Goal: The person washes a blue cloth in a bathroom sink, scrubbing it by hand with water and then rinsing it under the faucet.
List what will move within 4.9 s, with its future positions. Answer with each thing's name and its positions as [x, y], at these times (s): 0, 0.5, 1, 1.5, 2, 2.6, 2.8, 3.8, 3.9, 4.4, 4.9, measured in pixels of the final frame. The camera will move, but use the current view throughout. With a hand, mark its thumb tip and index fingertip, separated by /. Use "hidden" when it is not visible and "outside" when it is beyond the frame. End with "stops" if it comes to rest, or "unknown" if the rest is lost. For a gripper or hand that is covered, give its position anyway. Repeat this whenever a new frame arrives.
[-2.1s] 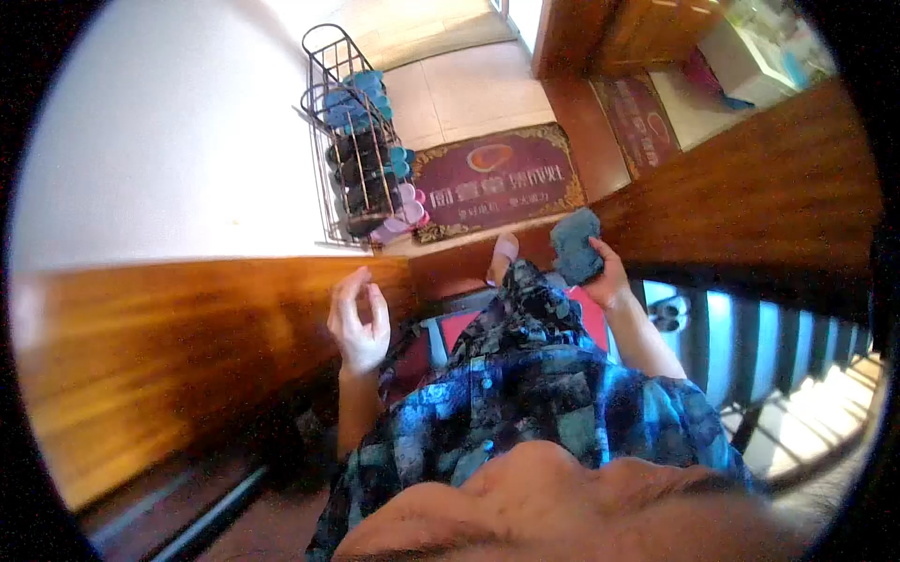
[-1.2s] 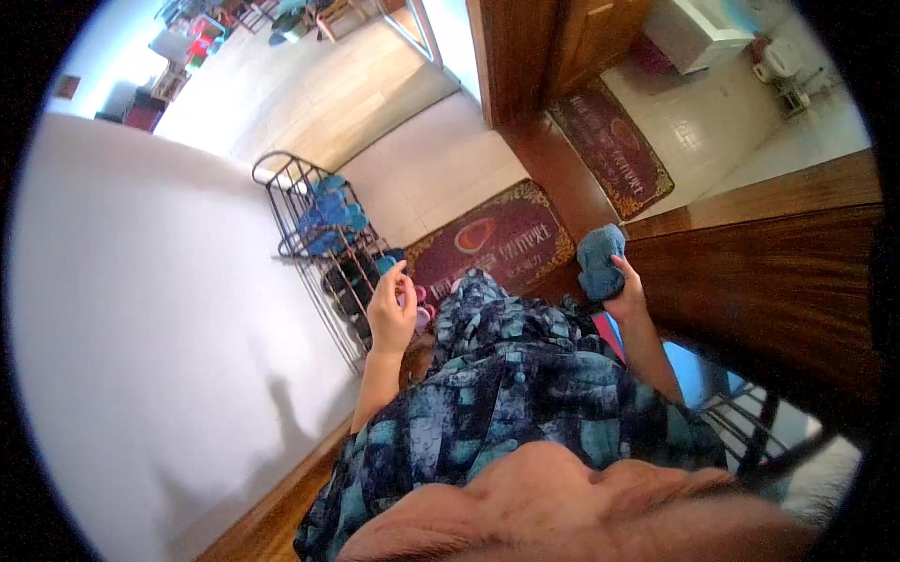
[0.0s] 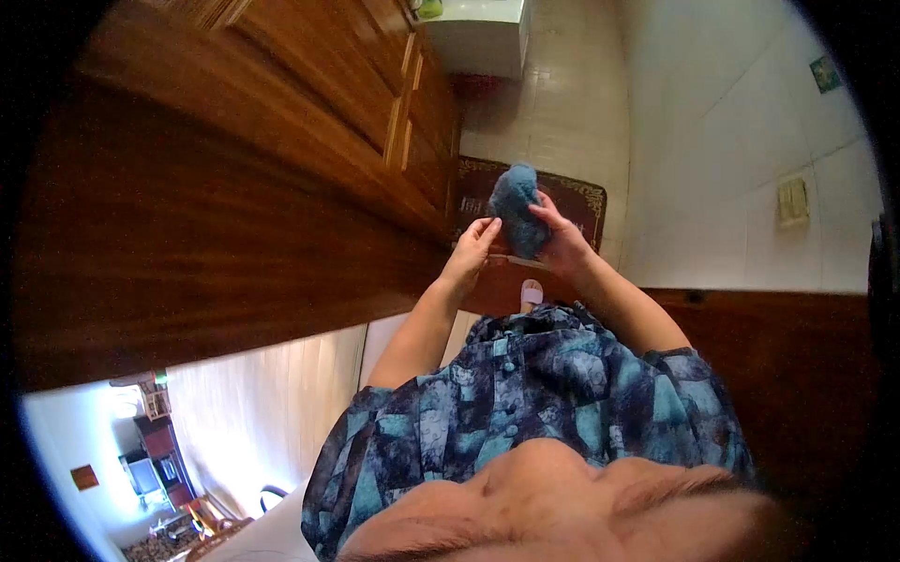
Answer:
blue cloth: [519, 209] [455, 236] [451, 234] [448, 202] [478, 171] [447, 172] [441, 189] [409, 201] [402, 188] [452, 197] [455, 185]
left hand: [495, 221]/[501, 224] [416, 220]/[424, 223] [427, 203]/[435, 205] [378, 190]/[382, 181] [431, 208]/[421, 207] [421, 171]/[454, 176] [423, 167]/[446, 167] [396, 201]/[403, 187] [405, 185]/[423, 178] [424, 211]/[414, 170] [419, 203]/[418, 207]
right hand: [534, 205]/[524, 190] [495, 237]/[500, 215] [520, 232]/[517, 240] [505, 150]/[503, 148] [510, 149]/[526, 114] [440, 177]/[450, 164] [416, 216]/[419, 209] [376, 229]/[387, 222] [386, 187]/[400, 187] [465, 169]/[468, 149] [462, 163]/[470, 142]

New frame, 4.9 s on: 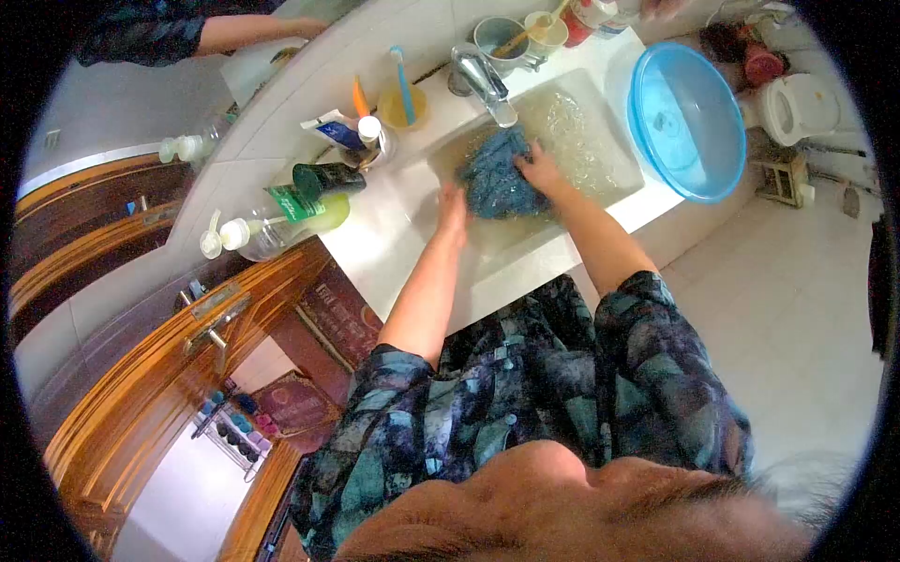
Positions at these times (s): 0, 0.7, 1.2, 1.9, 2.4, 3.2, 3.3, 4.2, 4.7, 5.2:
blue cloth: [499, 177] [504, 197] [508, 166] [479, 176] [498, 186] [462, 184] [466, 196] [482, 186] [498, 164] [469, 187]
left hand: [461, 186]/[452, 184] [480, 170]/[499, 167] [449, 170]/[466, 178] [460, 174]/[471, 170] [478, 202]/[462, 188] [441, 165]/[468, 166] [448, 166]/[472, 168] [461, 156]/[485, 153] [457, 148]/[481, 150] [453, 163]/[476, 161]
right hand: [513, 158]/[526, 138] [472, 226]/[475, 219] [530, 137]/[554, 136] [459, 182]/[466, 182] [539, 164]/[557, 147] [451, 206]/[456, 196] [444, 228]/[447, 211] [446, 214]/[455, 201] [524, 128]/[536, 134] [433, 224]/[437, 209]

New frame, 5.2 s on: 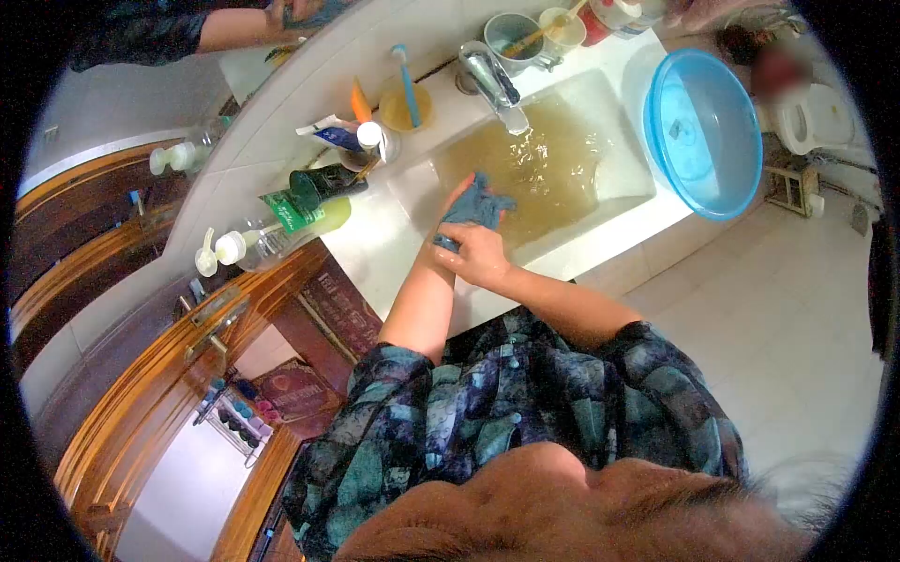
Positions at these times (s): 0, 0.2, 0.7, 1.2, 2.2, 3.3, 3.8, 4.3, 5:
blue cloth: [474, 209] [474, 189] [506, 199] [496, 208] [481, 229] [490, 226] [460, 280] [552, 283] [520, 282]
left hand: [459, 180]/[483, 177] [467, 182]/[488, 177] [481, 222]/[474, 221] [488, 255]/[482, 247] [454, 262]/[452, 254] [457, 246]/[454, 222] [455, 233]/[479, 238] [530, 285]/[574, 282] [555, 317]/[546, 322]
right hand: [435, 252]/[440, 233] [458, 187]/[467, 179] [558, 228]/[558, 210] [541, 193]/[534, 184] [526, 188]/[526, 186] [529, 192]/[536, 176] [464, 316]/[450, 302] [559, 224]/[526, 220] [490, 243]/[495, 232]

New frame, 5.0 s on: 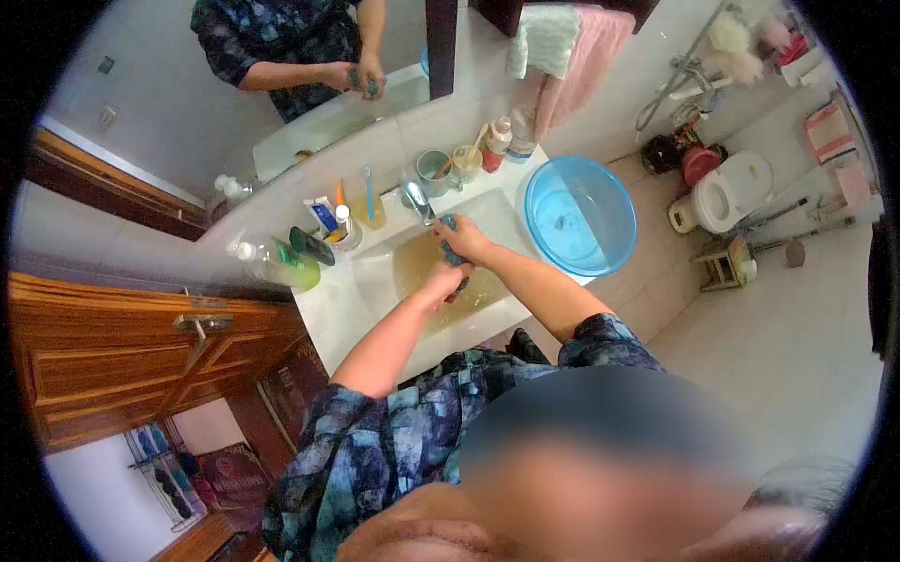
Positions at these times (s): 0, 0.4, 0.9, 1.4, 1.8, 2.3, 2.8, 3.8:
blue cloth: [451, 250] [436, 271] [388, 262] [389, 254] [407, 271] [336, 230] [336, 220] [438, 245]
left hand: [472, 265]/[468, 275] [435, 292]/[425, 278] [340, 257]/[346, 252] [368, 256]/[353, 251] [427, 300]/[418, 279] [263, 203]/[278, 213] [280, 199]/[285, 202] [395, 210]/[400, 212]
right hand: [435, 226]/[438, 229] [419, 251]/[426, 257] [443, 284]/[430, 255] [425, 236]/[423, 231] [381, 273]/[382, 271] [305, 236]/[307, 228] [303, 225]/[299, 211] [468, 216]/[433, 224]

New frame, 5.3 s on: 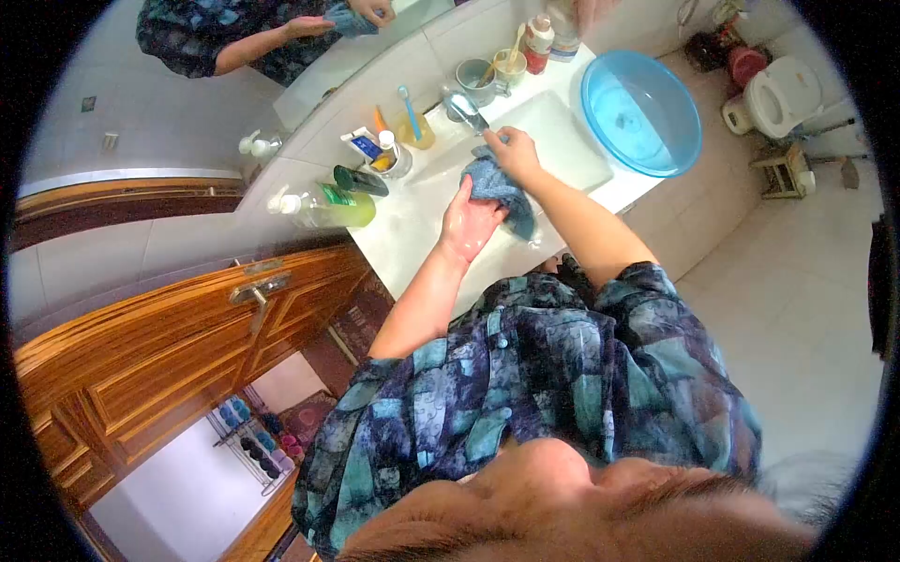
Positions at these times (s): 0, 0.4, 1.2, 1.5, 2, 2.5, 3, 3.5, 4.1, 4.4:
blue cloth: [499, 190] [495, 180] [451, 189] [484, 188] [465, 184] [470, 171] [486, 190] [472, 168] [454, 185] [476, 186]
left hand: [463, 175]/[489, 165] [455, 172]/[482, 167] [462, 178]/[479, 170] [448, 188]/[470, 187] [460, 179]/[479, 173] [466, 177]/[483, 173] [475, 192]/[472, 178] [430, 152]/[431, 150] [452, 170]/[470, 174] [451, 173]/[468, 181]
right hand: [481, 135]/[487, 143] [511, 174]/[496, 175] [452, 176]/[471, 182] [486, 150]/[486, 163] [448, 203]/[462, 199] [460, 182]/[478, 182] [485, 197]/[479, 176] [516, 174]/[506, 172] [433, 207]/[448, 206] [483, 152]/[489, 156]

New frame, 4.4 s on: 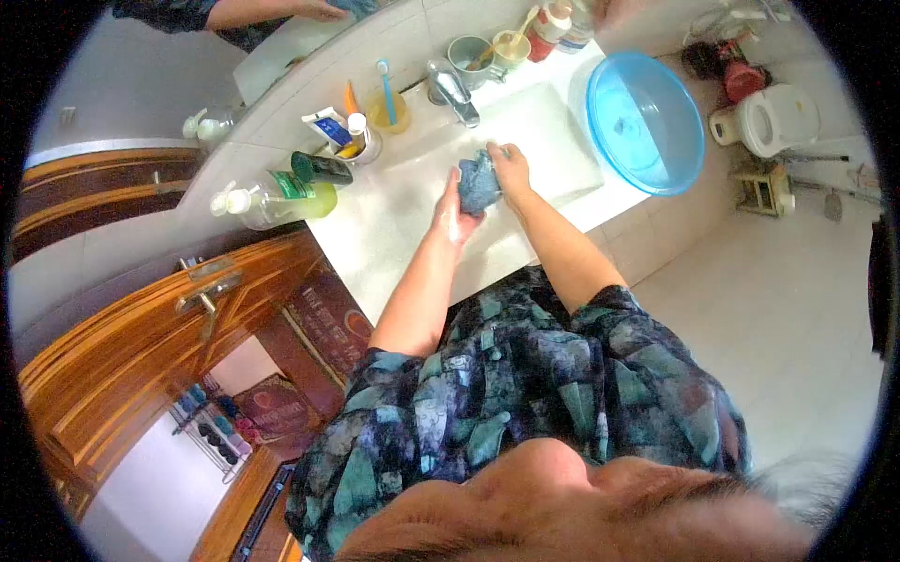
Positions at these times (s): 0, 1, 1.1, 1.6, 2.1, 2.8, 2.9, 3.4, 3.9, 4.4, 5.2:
blue cloth: [478, 183] [553, 140] [548, 150] [579, 165] [573, 150] [580, 171] [566, 169] [585, 163] [585, 173] [565, 141] [567, 147]
left hand: [456, 167]/[472, 177] [548, 164]/[534, 128] [546, 168]/[538, 133] [580, 190]/[580, 156] [573, 182]/[572, 152] [573, 194]/[571, 163] [571, 194]/[569, 163] [576, 154]/[576, 148] [617, 188]/[612, 165] [553, 180]/[546, 155] [568, 173]/[567, 146]
right hand: [489, 147]/[492, 151] [560, 122]/[567, 123] [556, 142]/[558, 146] [579, 151]/[580, 162] [573, 141]/[573, 156] [581, 123]/[582, 143] [569, 149]/[572, 169] [612, 139]/[591, 151] [620, 183]/[599, 185] [575, 107]/[593, 103] [568, 121]/[573, 123]

